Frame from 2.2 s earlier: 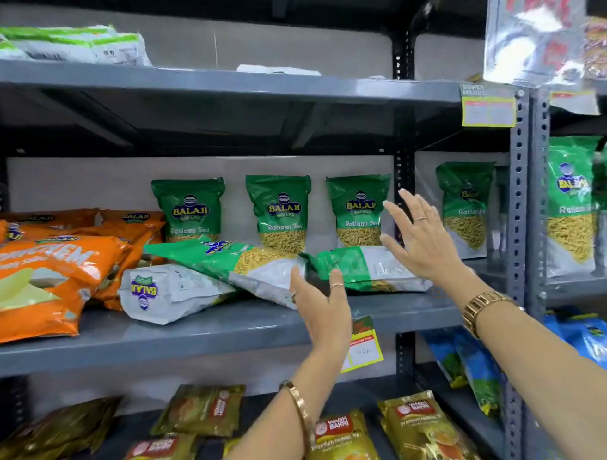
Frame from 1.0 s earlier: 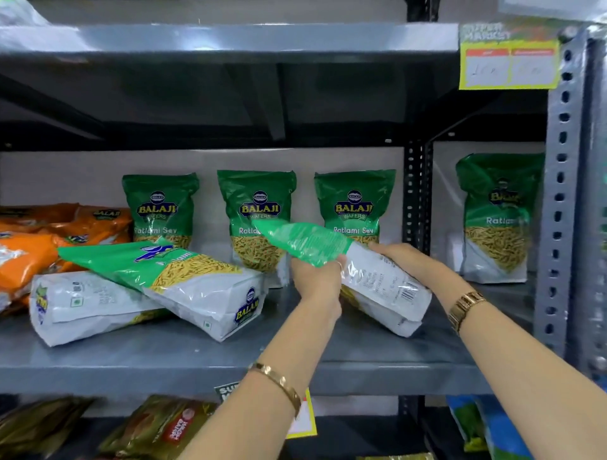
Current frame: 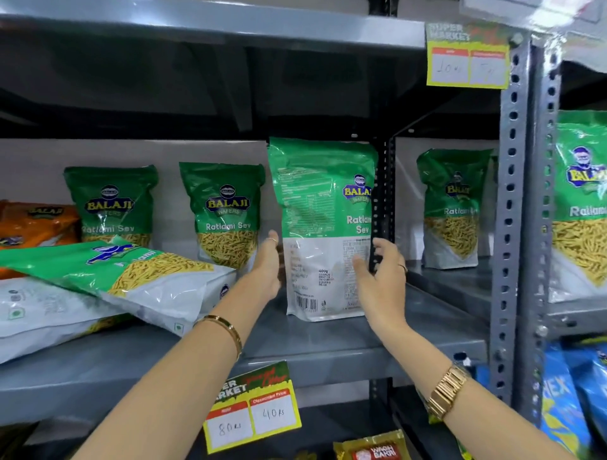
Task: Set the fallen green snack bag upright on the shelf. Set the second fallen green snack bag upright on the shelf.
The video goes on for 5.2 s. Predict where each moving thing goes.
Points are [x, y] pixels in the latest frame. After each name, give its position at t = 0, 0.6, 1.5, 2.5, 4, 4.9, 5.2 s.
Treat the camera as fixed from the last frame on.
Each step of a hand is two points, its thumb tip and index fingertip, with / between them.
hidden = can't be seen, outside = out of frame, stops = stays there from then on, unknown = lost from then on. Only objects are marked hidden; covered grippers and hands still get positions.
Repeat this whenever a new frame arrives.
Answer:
green Balaji Ratlami Sev bag: [322, 230] [339, 228] [335, 227] [338, 230] [349, 230] stops
green Balaji Ratlami Sev bag: [133, 282] [133, 282] [133, 282] [133, 282] [144, 275] [189, 241] [182, 236]
left hand: [276, 230]/[296, 246] [313, 258]/[321, 264] [321, 233]/[303, 255] [324, 293]/[298, 277] [163, 271]/[151, 280] [150, 232]/[169, 241] [161, 260]/[141, 264]
right hand: [357, 256]/[372, 237] [361, 232]/[340, 251] [359, 280]/[355, 258] [369, 282]/[368, 276] [203, 253]/[208, 262] [213, 230]/[210, 249] [236, 219]/[227, 241]

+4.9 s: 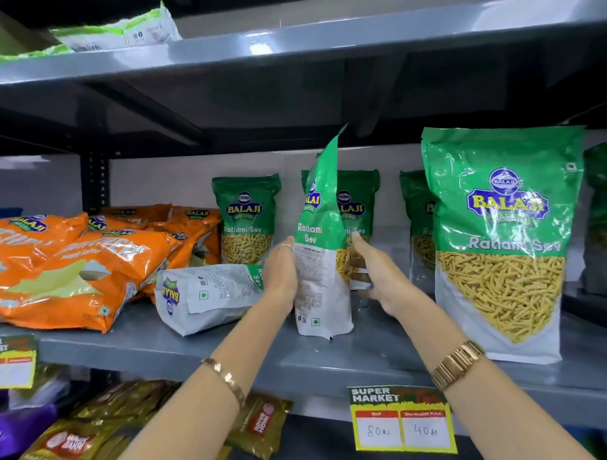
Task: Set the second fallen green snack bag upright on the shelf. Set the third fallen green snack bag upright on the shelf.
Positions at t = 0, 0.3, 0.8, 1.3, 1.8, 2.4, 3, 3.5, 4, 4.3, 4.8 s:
green Balaji Ratlami Sev bag: [322, 245] [321, 239] [323, 245] [333, 235] [334, 234] [334, 231] [328, 238] stops
green Balaji Ratlami Sev bag: [216, 296] [216, 296] [216, 296] [216, 296] [216, 296] [216, 296] [216, 296] [211, 295] [215, 237] stops
left hand: [298, 235]/[304, 243] [309, 261]/[285, 264] [339, 277]/[306, 278] [295, 242]/[307, 261] [299, 258]/[293, 266] [306, 276]/[284, 278] [234, 234]/[222, 215] [191, 268]/[190, 279] [185, 263]/[182, 268] [205, 306]/[196, 279] [183, 261]/[182, 261]
right hand: [348, 235]/[339, 253] [367, 225]/[351, 246] [340, 245]/[331, 261] [362, 250]/[373, 265] [364, 254]/[374, 277] [367, 271]/[379, 282] [279, 282]/[306, 242] [210, 282]/[219, 288] [212, 263]/[220, 250] [226, 277]/[240, 260] [258, 244]/[241, 249]

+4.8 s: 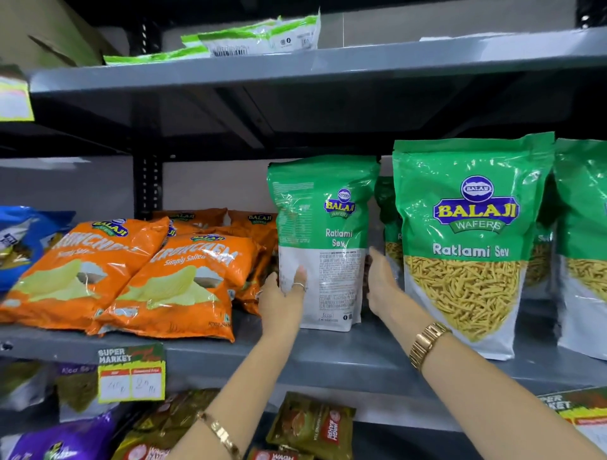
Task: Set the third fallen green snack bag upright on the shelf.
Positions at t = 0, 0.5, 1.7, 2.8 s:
left hand: [305, 267]/[289, 267] [296, 267]/[307, 268] [272, 244]/[288, 261] [267, 271]/[268, 274]
right hand: [365, 250]/[347, 255] [338, 271]/[337, 279] [346, 248]/[344, 263] [345, 295]/[346, 310]

